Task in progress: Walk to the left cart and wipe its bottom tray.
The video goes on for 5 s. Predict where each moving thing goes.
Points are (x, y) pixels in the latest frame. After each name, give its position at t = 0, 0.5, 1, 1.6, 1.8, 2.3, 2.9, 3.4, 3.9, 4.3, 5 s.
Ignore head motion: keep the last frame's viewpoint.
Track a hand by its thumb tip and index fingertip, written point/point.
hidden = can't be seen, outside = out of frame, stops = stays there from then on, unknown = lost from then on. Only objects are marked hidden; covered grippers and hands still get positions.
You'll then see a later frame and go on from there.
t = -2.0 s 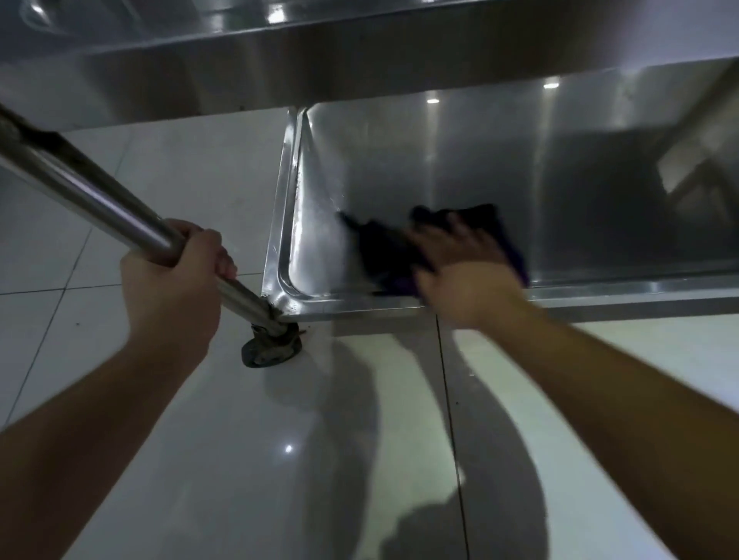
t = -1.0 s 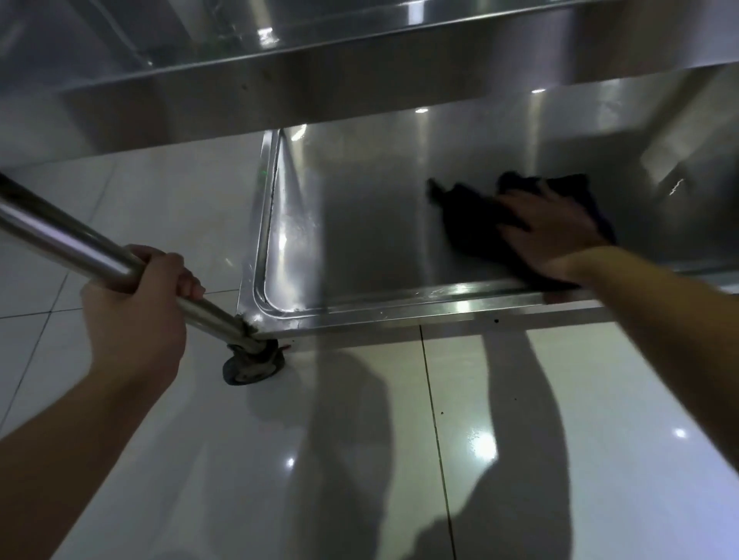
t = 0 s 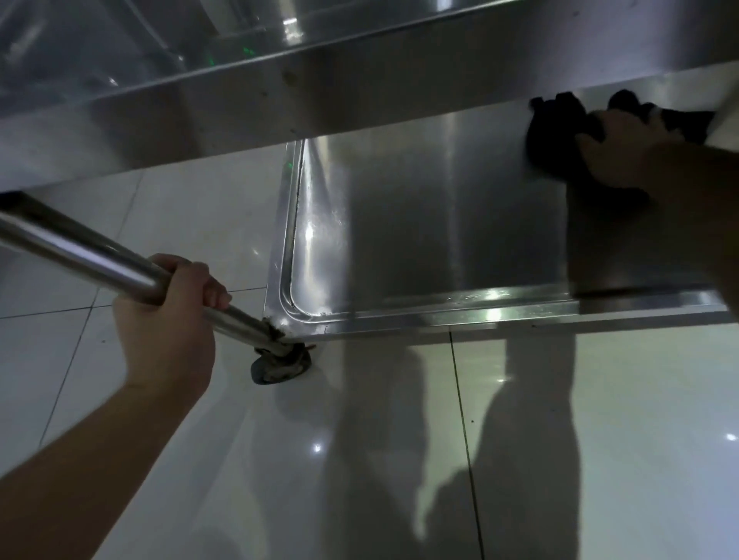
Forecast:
purple and dark gray cleaning cloth: (606, 141) (438, 292) (721, 271) outside outside (735, 263) outside outside outside (722, 166) outside
left hand: (203, 270)/(193, 282) (194, 270)/(195, 282) (191, 263)/(215, 278) (415, 388)/(399, 364) (528, 347)/(512, 322) (574, 255)/(548, 212) (574, 254)/(551, 210) (583, 258)/(549, 211) (571, 254)/(549, 209) (585, 255)/(552, 206) (590, 255)/(552, 209)
right hand: (575, 142)/(588, 129) (413, 311)/(398, 278) (687, 286)/(673, 248) (713, 280)/(696, 239) (709, 280)/(697, 238) (701, 270)/(685, 227) (722, 238)/(705, 195) outside outside (685, 172)/(678, 143) outside

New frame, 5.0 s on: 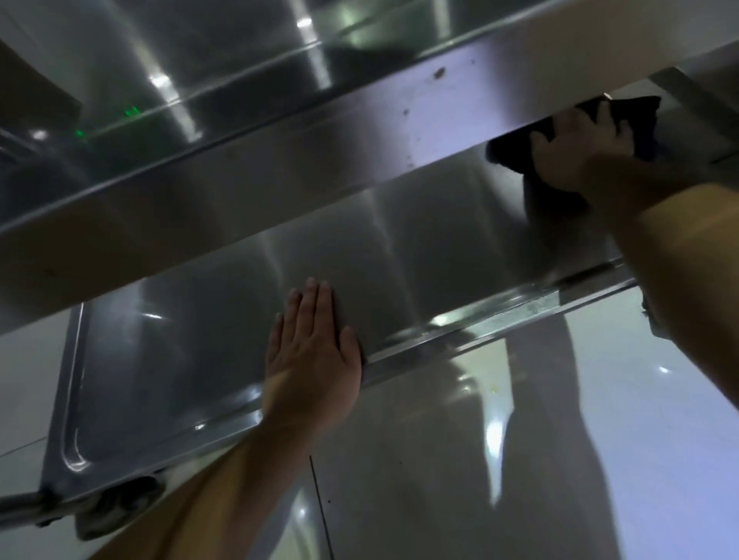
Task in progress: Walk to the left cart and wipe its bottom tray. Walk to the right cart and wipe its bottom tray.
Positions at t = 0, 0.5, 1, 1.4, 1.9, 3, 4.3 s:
purple and dark gray cleaning cloth: (575, 139) (463, 294) (608, 210) (592, 223) (623, 151) (342, 383) hidden
left hand: (343, 327)/(320, 281) (339, 329)/(319, 285) (344, 333)/(320, 287) (342, 333)/(320, 285) (351, 326)/(322, 287) (227, 442)/(229, 394) unknown
right hand: (537, 135)/(556, 125) (450, 319)/(437, 287) (573, 211)/(581, 183) (586, 224)/(582, 212) (614, 158)/(630, 141) (331, 423)/(306, 365) unknown

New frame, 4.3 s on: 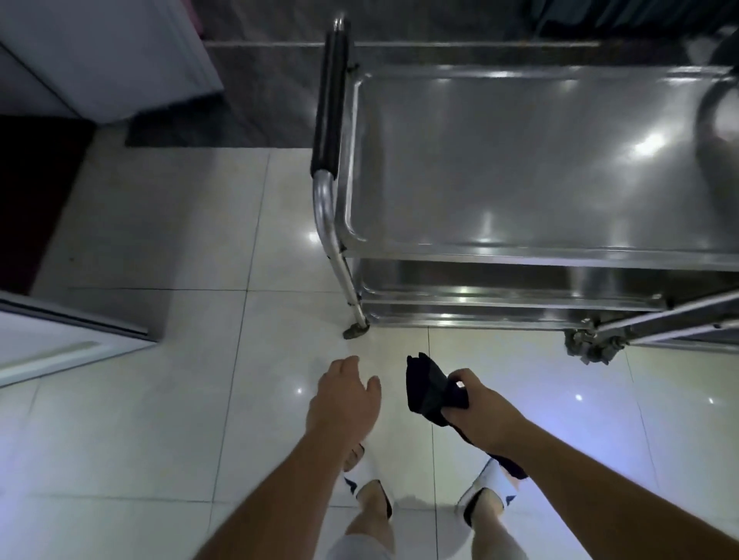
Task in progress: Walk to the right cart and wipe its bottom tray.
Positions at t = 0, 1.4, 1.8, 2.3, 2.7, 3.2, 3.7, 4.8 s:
purple and dark gray cleaning cloth: (445, 398) (72, 118) (139, 37) outside outside outside outside outside
left hand: (371, 373)/(355, 353) outside (53, 31)/(53, 30) outside outside outside outside outside
right hand: (448, 412)/(448, 392) (56, 119)/(73, 106) (126, 33)/(144, 28) outside outside outside outside outside

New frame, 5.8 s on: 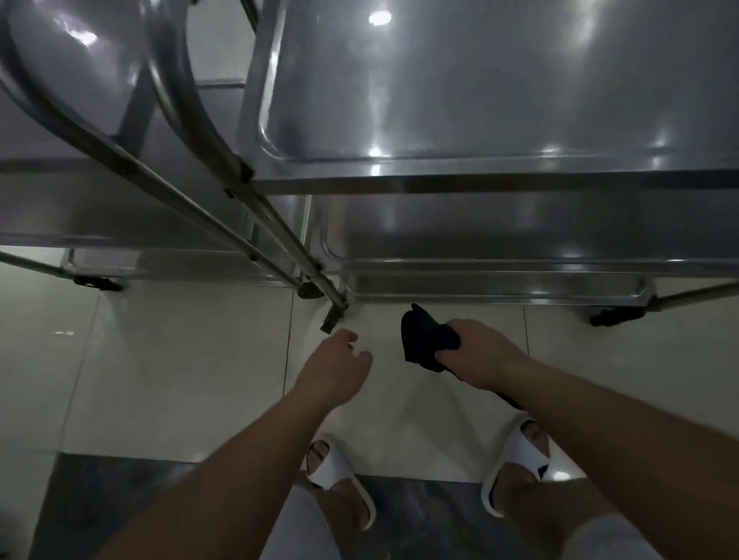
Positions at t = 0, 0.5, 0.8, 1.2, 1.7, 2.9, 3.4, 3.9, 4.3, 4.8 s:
purple and dark gray cleaning cloth: (434, 343) (388, 289) (358, 271) (368, 285) (365, 220) (361, 270) (487, 275) (363, 284) (501, 277) (364, 273)
left hand: (368, 349)/(354, 334) (343, 310)/(339, 310) (339, 289)/(333, 283) (334, 277)/(333, 287) (333, 277)/(329, 287) (333, 283)/(337, 292) (333, 283)/(338, 291) (331, 284)/(333, 289) (334, 284)/(337, 292) (334, 283)/(338, 293)
right hand: (438, 351)/(446, 352) (387, 292)/(394, 287) (363, 277)/(365, 269) (351, 297)/(344, 280) (352, 229)/(353, 212) (349, 281)/(345, 262) (471, 274)/(480, 258) (353, 297)/(349, 280) (483, 277)/(496, 264) (354, 286)/(347, 270)

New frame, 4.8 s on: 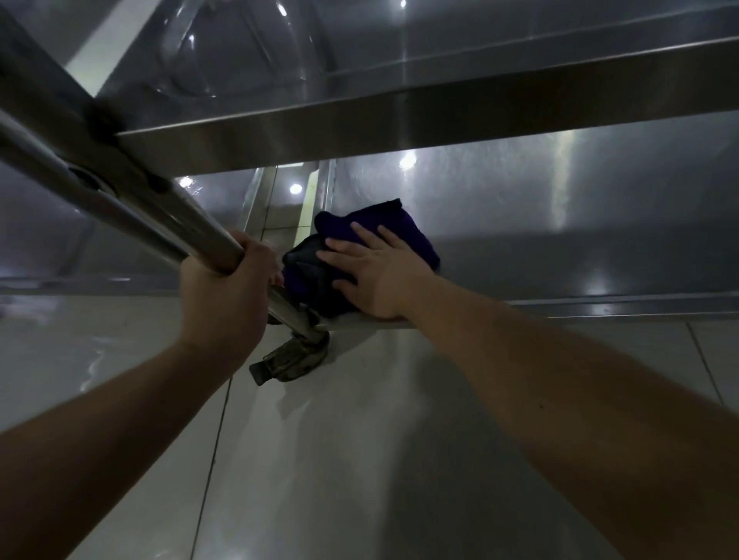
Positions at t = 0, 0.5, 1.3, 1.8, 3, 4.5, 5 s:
purple and dark gray cleaning cloth: (358, 256) (611, 175) (468, 280) (673, 284) (678, 281) outside (603, 196)
left hand: (268, 248)/(272, 267) (269, 251)/(274, 268) (269, 252)/(271, 269) (274, 248)/(278, 266) (555, 231)/(534, 216) (553, 245)/(537, 212) (544, 245)/(524, 211)
right hand: (336, 283)/(322, 253) (560, 171)/(579, 146) (459, 307)/(432, 276) (659, 317)/(617, 283) (632, 303)/(604, 259) outside (573, 214)/(548, 191)

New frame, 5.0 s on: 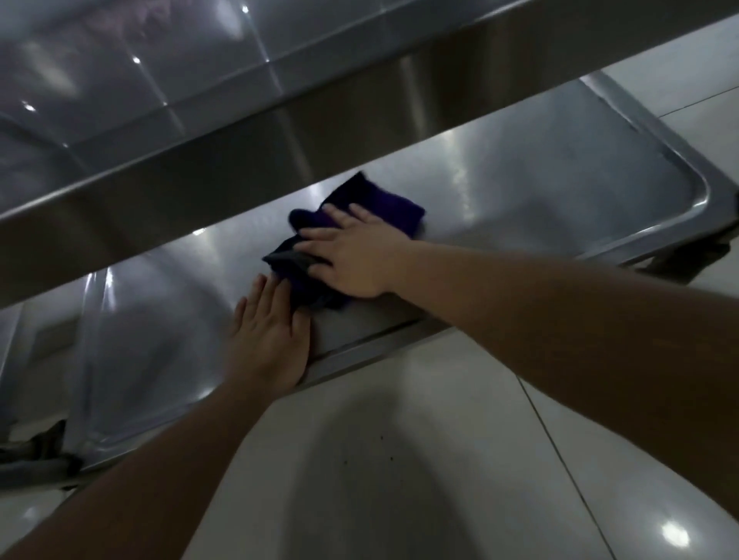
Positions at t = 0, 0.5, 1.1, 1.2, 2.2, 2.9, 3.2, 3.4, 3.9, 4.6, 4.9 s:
purple and dark gray cleaning cloth: (344, 237) (587, 136) (330, 222) (372, 203) (519, 246) (472, 252) (603, 212) (497, 274) (404, 328) (178, 417) (130, 451)
left hand: (295, 305)/(284, 269) (301, 305)/(293, 267) (301, 303)/(292, 265) (301, 304)/(292, 268) (301, 304)/(293, 269) (299, 303)/(291, 269) (301, 304)/(291, 270) (301, 303)/(292, 270) (264, 357)/(265, 316) (70, 401)/(95, 369) (49, 428)/(84, 402)
right hand: (313, 267)/(299, 243) (532, 127)/(585, 117) (323, 243)/(304, 229) (367, 213)/(350, 197) (497, 255)/(517, 247) (457, 276)/(453, 242) (567, 216)/(578, 183) (475, 304)/(469, 266) (387, 363)/(372, 314) (153, 433)/(175, 416) (126, 438)/(148, 457)

